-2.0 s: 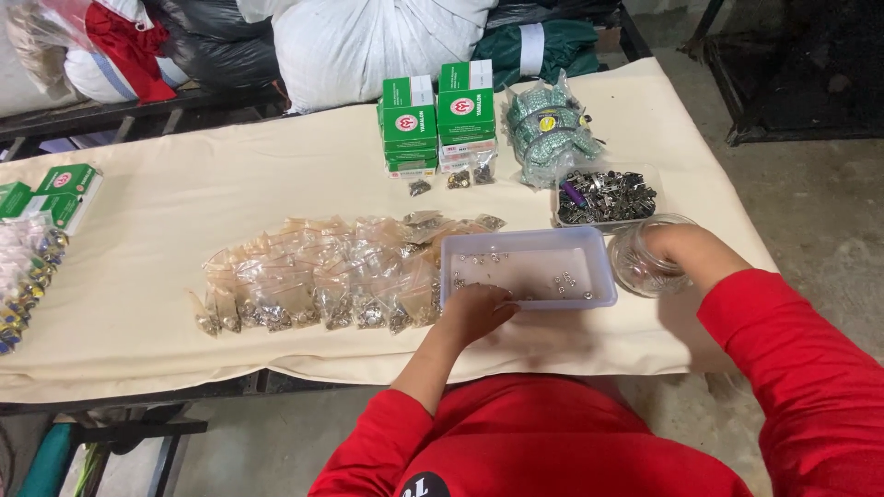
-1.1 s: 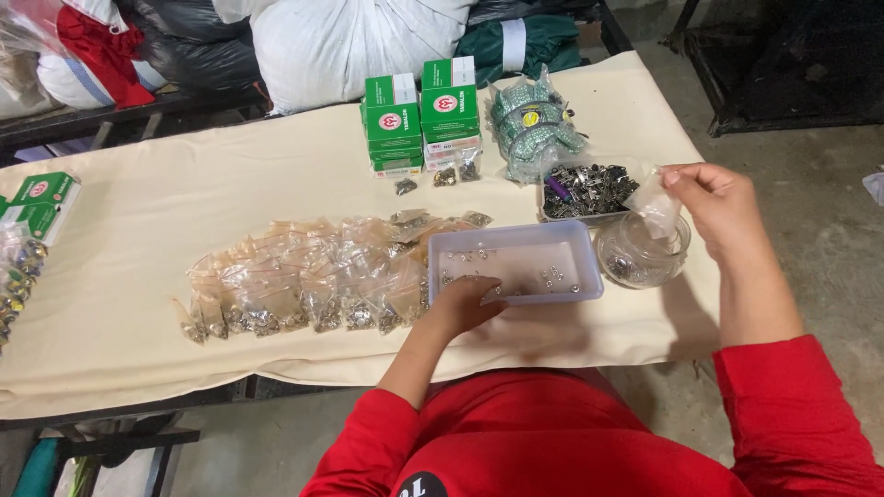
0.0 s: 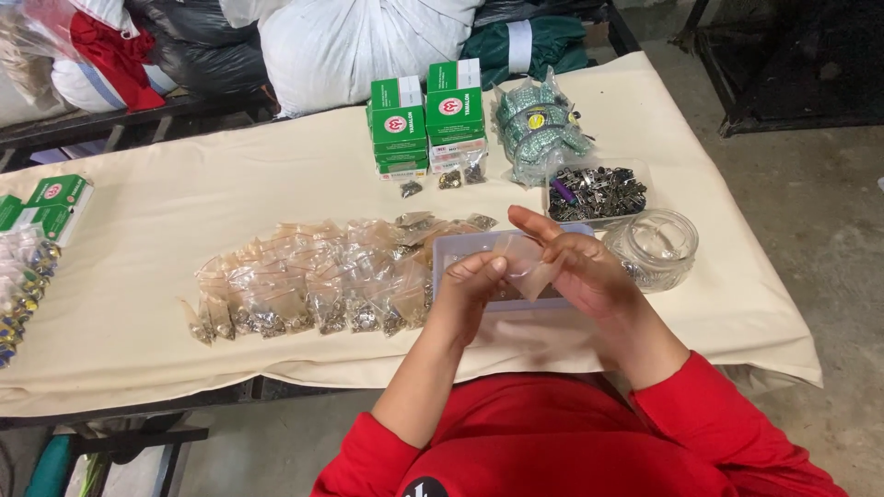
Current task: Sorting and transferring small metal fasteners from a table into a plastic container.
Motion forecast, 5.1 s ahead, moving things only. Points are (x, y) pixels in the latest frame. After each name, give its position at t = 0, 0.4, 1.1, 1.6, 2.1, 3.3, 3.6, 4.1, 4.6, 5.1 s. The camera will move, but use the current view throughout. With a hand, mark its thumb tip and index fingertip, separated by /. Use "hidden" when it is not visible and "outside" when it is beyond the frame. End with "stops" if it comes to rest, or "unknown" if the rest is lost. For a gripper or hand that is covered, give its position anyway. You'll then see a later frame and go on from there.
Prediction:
small clear plastic zip bag: (525, 265) (497, 275) (505, 289) (464, 271) (433, 258) (432, 267) (433, 264) (434, 265) (440, 267) (443, 272)
left hand: (504, 262)/(513, 260) (492, 264)/(482, 259) (507, 288)/(521, 255) (499, 320)/(514, 283) (435, 252)/(433, 226) (441, 266)/(439, 247) (443, 267)/(441, 248) (444, 268)/(444, 250) (452, 268)/(451, 249) (454, 272)/(453, 253)
right hand: (566, 255)/(552, 261) (547, 259)/(539, 245) (525, 277)/(506, 274) (508, 304)/(497, 315) (496, 251)/(488, 255) (461, 299)/(465, 305) (476, 270)/(469, 274) (538, 298)/(536, 302) (543, 290)/(550, 288) (533, 291)/(546, 285)

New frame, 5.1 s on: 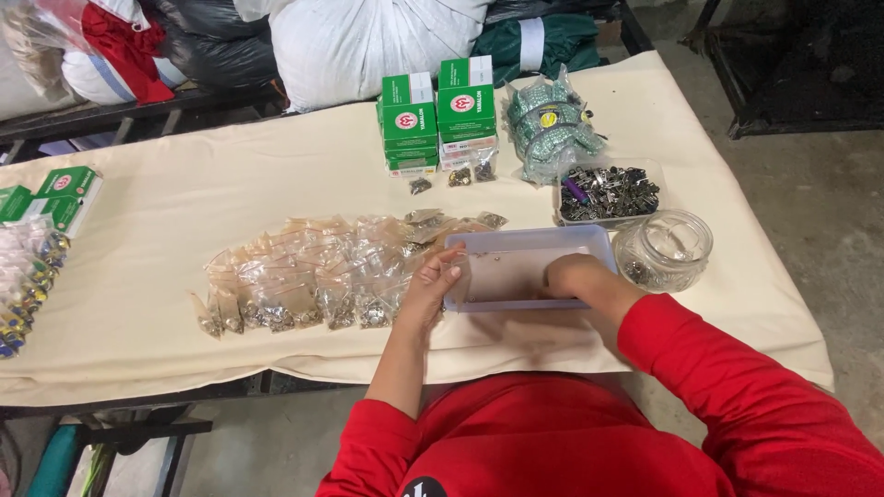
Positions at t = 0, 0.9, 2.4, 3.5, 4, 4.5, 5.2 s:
small clear plastic zip bag: (450, 268) (460, 265) (493, 260) (477, 252) (469, 247) stops
left hand: (462, 268)/(461, 249) (476, 271)/(472, 247) (510, 270)/(497, 244) (496, 255)/(478, 231) (487, 252)/(468, 231) stops
right hand: (540, 288)/(553, 283) (549, 294)/(551, 286) (509, 237)/(498, 231) (521, 263)/(503, 261) (488, 273)/(480, 271) (482, 300)/(485, 300) (562, 273)/(556, 263)

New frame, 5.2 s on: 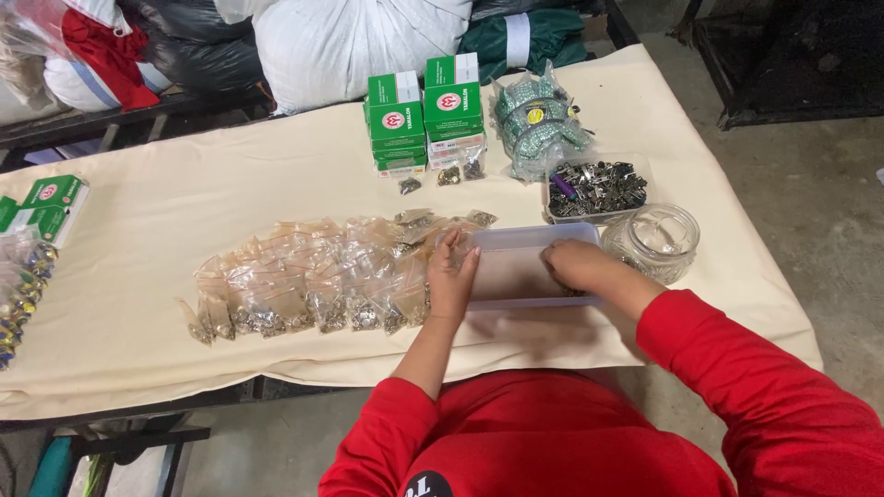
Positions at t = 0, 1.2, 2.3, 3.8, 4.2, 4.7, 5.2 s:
small clear plastic zip bag: (460, 250) (461, 252) (465, 252) (479, 255) stops
left hand: (478, 252)/(458, 231) (481, 254)/(461, 232) (483, 255)/(463, 232) (497, 265)/(481, 239) stops
right hand: (555, 271)/(548, 261) (579, 283)/(570, 287) (570, 290)/(564, 289) (502, 242)/(487, 232) (503, 230)/(491, 219) (499, 238)/(487, 228) (502, 227)/(492, 218)

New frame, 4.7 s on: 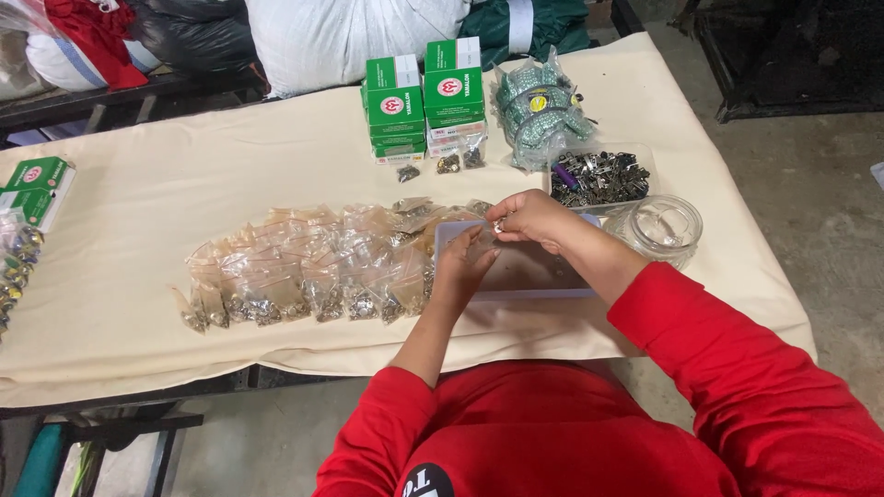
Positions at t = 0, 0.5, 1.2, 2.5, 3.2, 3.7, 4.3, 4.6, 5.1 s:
small clear plastic zip bag: (479, 246) (479, 245) (479, 245) (479, 246) (448, 230) (437, 231) (432, 230) (430, 231) (419, 228)
left hand: (498, 255)/(482, 229) (497, 254)/(481, 230) (500, 253)/(484, 229) (499, 252)/(484, 229) (469, 228)/(450, 204) (454, 232)/(434, 208) (447, 231)/(425, 207) (445, 232)/(424, 207) (434, 226)/(413, 204)
right hand: (502, 228)/(490, 217) (506, 217)/(496, 207) (504, 221)/(490, 207) (503, 226)/(487, 211) (518, 225)/(509, 230) (461, 252)/(453, 258) (436, 258)/(440, 254) (442, 274)/(446, 269) (459, 287)/(456, 290)

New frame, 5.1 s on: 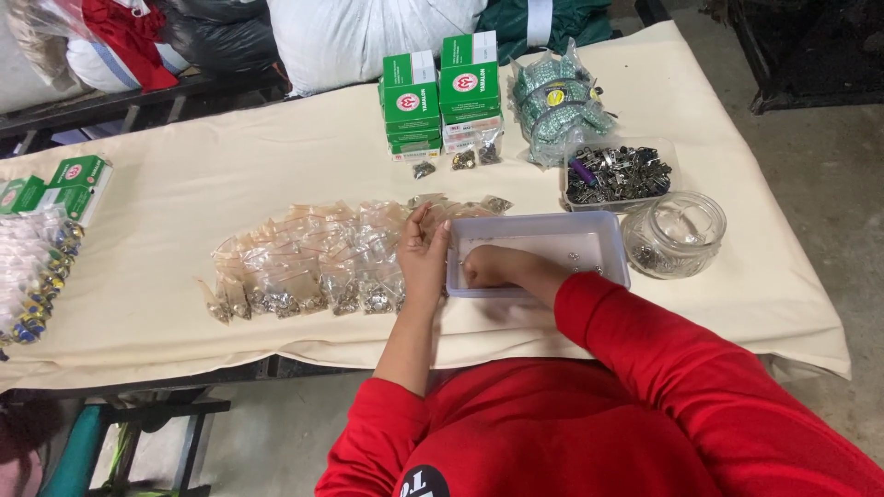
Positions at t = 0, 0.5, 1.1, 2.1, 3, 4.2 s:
small clear plastic zip bag: (431, 225) (453, 228) (438, 231) (466, 242) (471, 248) (469, 238)
left hand: (446, 223)/(425, 201) (468, 227)/(450, 204) (454, 230)/(434, 207) (486, 246)/(470, 224) (488, 250)/(471, 229) (491, 243)/(475, 221)
right hand: (472, 284)/(470, 287) (534, 270)/(533, 269) (461, 261)/(465, 260) (575, 276)/(581, 268) (599, 279)/(597, 279) (551, 257)/(547, 251)

